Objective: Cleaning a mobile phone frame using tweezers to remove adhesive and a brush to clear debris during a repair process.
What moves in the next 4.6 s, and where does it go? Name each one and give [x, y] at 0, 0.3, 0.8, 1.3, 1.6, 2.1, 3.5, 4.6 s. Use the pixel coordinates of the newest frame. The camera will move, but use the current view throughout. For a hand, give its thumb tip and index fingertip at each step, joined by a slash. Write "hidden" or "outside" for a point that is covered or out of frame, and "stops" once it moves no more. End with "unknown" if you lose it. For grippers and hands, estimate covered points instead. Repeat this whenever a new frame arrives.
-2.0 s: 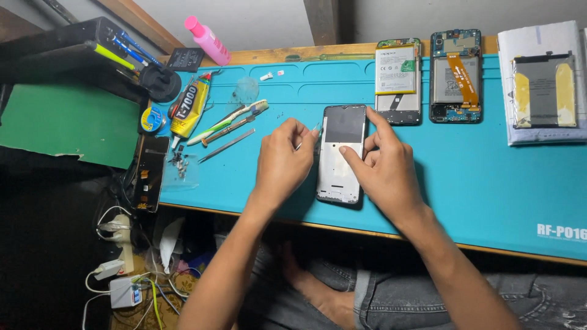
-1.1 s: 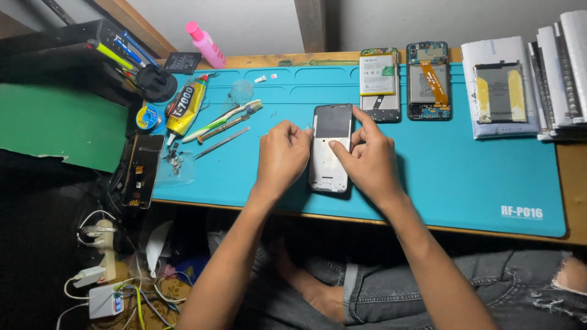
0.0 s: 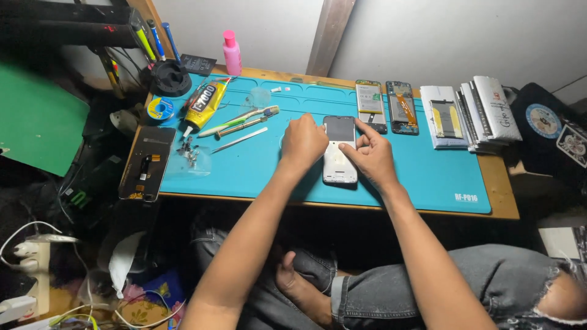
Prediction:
black and silver phone frame: [339, 149] [339, 158] [349, 172] [359, 161] [355, 156] [348, 162] stops
metal tweezers: hidden hidden [329, 141] [341, 127] [337, 122] [330, 128] [326, 130] [318, 135]
left hand: [320, 128]/[314, 134] [319, 134]/[312, 137] [329, 141]/[325, 146] [347, 129]/[343, 132] [341, 124]/[338, 127] [335, 128]/[332, 132] [333, 132]/[329, 134] [326, 134]/[321, 138]
right hand: [343, 147]/[358, 120] [343, 156]/[357, 130] [354, 168]/[369, 142] [364, 159]/[376, 134] [360, 154]/[372, 129] [352, 159]/[364, 134] stops

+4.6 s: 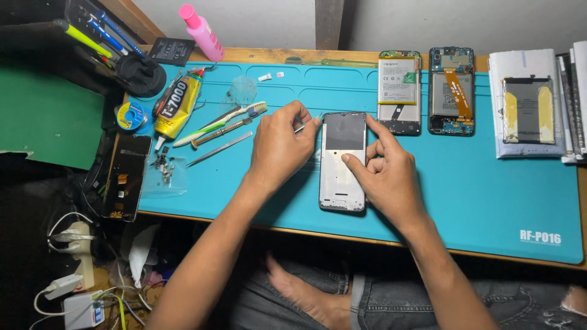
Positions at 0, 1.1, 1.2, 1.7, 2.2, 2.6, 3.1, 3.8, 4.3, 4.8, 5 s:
metal tweezers: [302, 127] [307, 139] [307, 144] [302, 178] [305, 188] [308, 164] [305, 193] [304, 211] [302, 205] [299, 182] [300, 173]
left hand: [314, 124]/[307, 131] [317, 131]/[310, 142] [317, 135]/[312, 147] [317, 170]/[311, 181] [318, 183]/[312, 192] [319, 157]/[314, 166] [317, 185]/[311, 196] [316, 207]/[310, 213] [313, 204]/[307, 210] [315, 179]/[307, 183] [314, 172]/[307, 175]

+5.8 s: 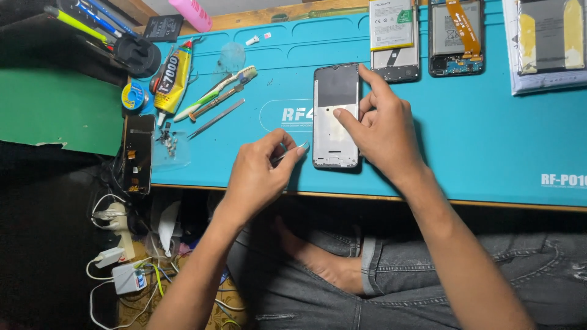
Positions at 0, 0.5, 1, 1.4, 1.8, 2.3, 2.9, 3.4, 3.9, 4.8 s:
black and silver phone frame: [336, 116] [336, 116] [336, 115] [336, 115] [336, 116] [336, 115] [337, 116] [338, 114] [350, 106] [350, 105]
metal tweezers: [286, 154] [289, 163] [289, 164] [288, 169] [288, 165] [289, 163] [293, 178] [284, 170] [283, 166] [293, 163]
left hand: [298, 151]/[292, 157] [302, 160]/[296, 166] [298, 164]/[294, 167] [298, 167]/[295, 170] [299, 167]/[293, 170] [300, 163]/[293, 168] [306, 173]/[300, 182] [296, 167]/[292, 173] [294, 161]/[289, 167] [301, 162]/[298, 168]
right hand: [344, 112]/[362, 67] [344, 111]/[362, 67] [344, 112]/[361, 68] [344, 112]/[362, 67] [341, 113]/[361, 69] [341, 114]/[361, 69] [342, 113]/[369, 66] [343, 117]/[377, 62] [350, 117]/[391, 69] [350, 115]/[390, 70]

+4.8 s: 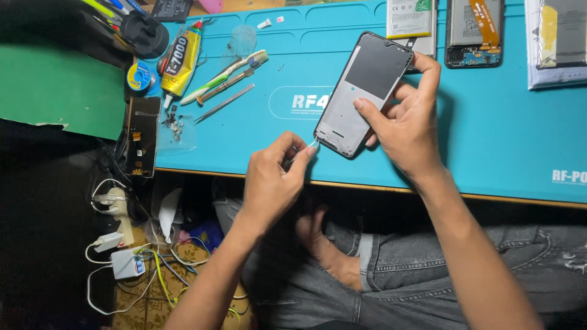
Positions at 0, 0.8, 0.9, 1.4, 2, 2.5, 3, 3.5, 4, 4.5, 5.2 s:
metal tweezers: [302, 151] [307, 151] [306, 151] [307, 151] [302, 151] [301, 150] [305, 152] [321, 160] [319, 157] [324, 164] [311, 146]
left hand: [311, 150]/[306, 156] [314, 152]/[310, 156] [313, 152]/[309, 156] [312, 151]/[310, 155] [308, 149]/[305, 155] [307, 149]/[305, 152] [310, 152]/[308, 153] [325, 162]/[322, 164] [322, 159]/[319, 160] [330, 166]/[327, 168] [313, 146]/[310, 144]
right hand: [362, 105]/[406, 58] [362, 104]/[408, 60] [363, 105]/[408, 61] [362, 104]/[408, 61] [361, 105]/[406, 62] [360, 105]/[405, 61] [360, 104]/[405, 61] [362, 104]/[405, 61] [361, 105]/[406, 60] [361, 103]/[406, 59] [365, 104]/[417, 67]

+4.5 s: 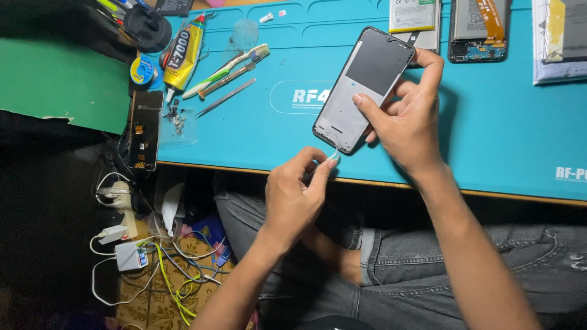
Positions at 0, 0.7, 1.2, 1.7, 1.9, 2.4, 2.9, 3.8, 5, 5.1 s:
metal tweezers: [324, 161] [311, 142] [316, 146] [319, 152] [321, 152] [304, 135] [302, 134] [301, 133] [303, 140] [304, 143]
left hand: [330, 163]/[327, 165] [313, 143]/[311, 141] [318, 149]/[317, 146] [323, 154]/[322, 153] [324, 155]/[325, 155] [307, 137]/[306, 135] [305, 134]/[304, 134] [304, 132]/[303, 133] [309, 141]/[306, 142] [310, 143]/[309, 144]
right hand: [363, 99]/[409, 54] [366, 100]/[421, 62] [367, 100]/[422, 63] [366, 99]/[419, 65] [366, 99]/[419, 63] [365, 99]/[416, 64] [365, 99]/[416, 65] [365, 99]/[416, 65] [365, 88]/[401, 30] [362, 85]/[396, 29]

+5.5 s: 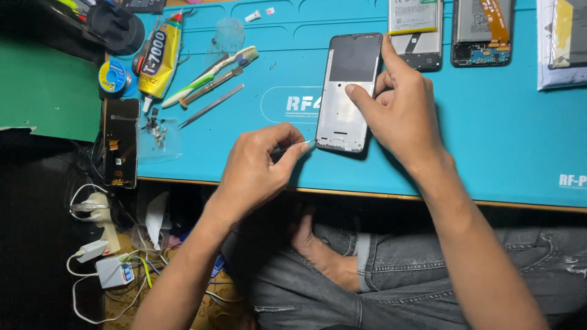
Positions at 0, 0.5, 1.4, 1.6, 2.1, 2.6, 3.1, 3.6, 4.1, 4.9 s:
metal tweezers: [294, 147] [296, 127] [292, 134] [289, 129] [292, 128] [295, 124] [295, 112] [298, 102] [299, 97] [297, 86]
left hand: [302, 148]/[299, 148] [304, 127]/[299, 128] [302, 134]/[300, 137] [301, 129]/[301, 131] [305, 129]/[304, 129] [306, 128]/[305, 128] [305, 116]/[305, 118] [308, 103]/[307, 107] [309, 98]/[308, 102] [309, 87]/[308, 91]
right hand: [355, 89]/[387, 36] [352, 90]/[379, 34] [355, 87]/[382, 44] [353, 89]/[379, 48] [354, 93]/[382, 54] [357, 92]/[384, 52] [357, 86]/[382, 45] stops

